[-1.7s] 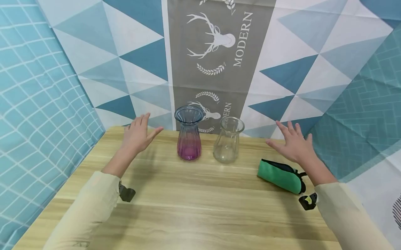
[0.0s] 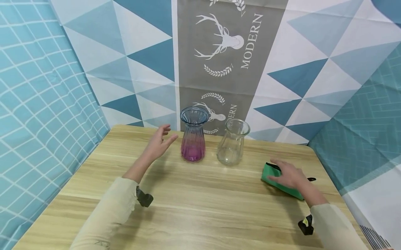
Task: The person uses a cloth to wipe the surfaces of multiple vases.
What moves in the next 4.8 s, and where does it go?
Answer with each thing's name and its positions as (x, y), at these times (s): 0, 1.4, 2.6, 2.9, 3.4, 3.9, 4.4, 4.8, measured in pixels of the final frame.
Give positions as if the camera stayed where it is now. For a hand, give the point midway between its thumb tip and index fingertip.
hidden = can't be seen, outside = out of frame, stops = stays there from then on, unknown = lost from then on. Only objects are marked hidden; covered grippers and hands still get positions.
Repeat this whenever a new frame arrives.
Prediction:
green cloth with black trim: (283, 183) (280, 179) (282, 178) (282, 178) (278, 174) (270, 170) (256, 167) (248, 163)
right hand: (267, 169) (272, 178) (272, 175) (273, 175) (273, 172) (265, 168) (251, 163) (242, 158)

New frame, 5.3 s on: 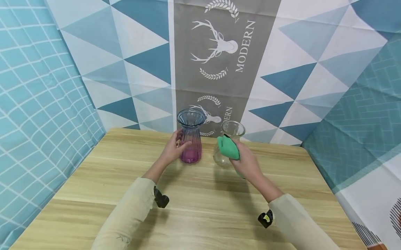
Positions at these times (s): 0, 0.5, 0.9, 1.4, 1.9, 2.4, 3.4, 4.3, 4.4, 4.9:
green cloth with black trim: (232, 153) (224, 150) (221, 147) (216, 145) (212, 144) (209, 144) (205, 151) (207, 163) (208, 164) (213, 161)
right hand: (227, 147) (220, 143) (218, 139) (213, 136) (208, 136) (204, 136) (200, 146) (201, 158) (201, 159) (206, 153)

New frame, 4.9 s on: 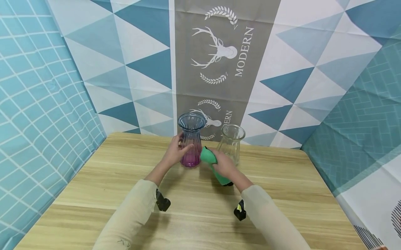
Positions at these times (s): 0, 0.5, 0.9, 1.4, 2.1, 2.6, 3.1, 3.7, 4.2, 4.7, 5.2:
green cloth with black trim: (214, 164) (213, 151) (209, 146) (207, 149) (208, 160) (208, 166) (212, 157) (210, 148) (207, 153) (208, 162) (208, 168)
right hand: (207, 156) (208, 143) (205, 137) (203, 143) (202, 155) (203, 160) (207, 150) (206, 142) (202, 148) (202, 157) (203, 164)

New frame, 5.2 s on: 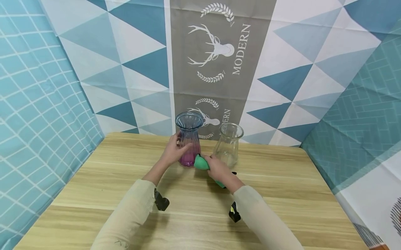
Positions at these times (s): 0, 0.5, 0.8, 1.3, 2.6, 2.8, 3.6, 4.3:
green cloth with black trim: (207, 167) (211, 164) (211, 161) (213, 153) (207, 153) (207, 157) (209, 164) (211, 144)
right hand: (201, 163) (204, 158) (205, 154) (208, 145) (201, 147) (201, 151) (203, 159) (207, 137)

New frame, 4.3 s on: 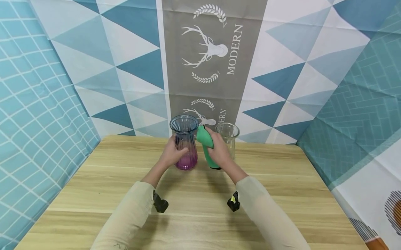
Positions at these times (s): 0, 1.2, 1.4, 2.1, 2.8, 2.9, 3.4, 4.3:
green cloth with black trim: (207, 144) (204, 159) (205, 164) (207, 157) (201, 151) (201, 152) (201, 158) (205, 170)
right hand: (203, 137) (197, 153) (198, 158) (201, 151) (195, 146) (195, 147) (195, 155) (198, 167)

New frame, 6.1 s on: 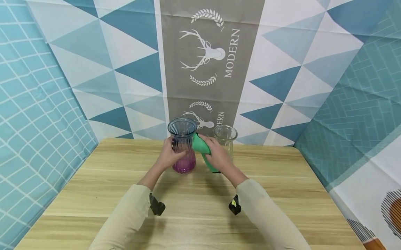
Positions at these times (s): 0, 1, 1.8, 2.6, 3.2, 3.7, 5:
green cloth with black trim: (205, 151) (203, 164) (204, 172) (203, 153) (200, 155) (201, 163) (207, 159)
right hand: (199, 144) (196, 159) (197, 169) (198, 147) (194, 151) (195, 160) (201, 153)

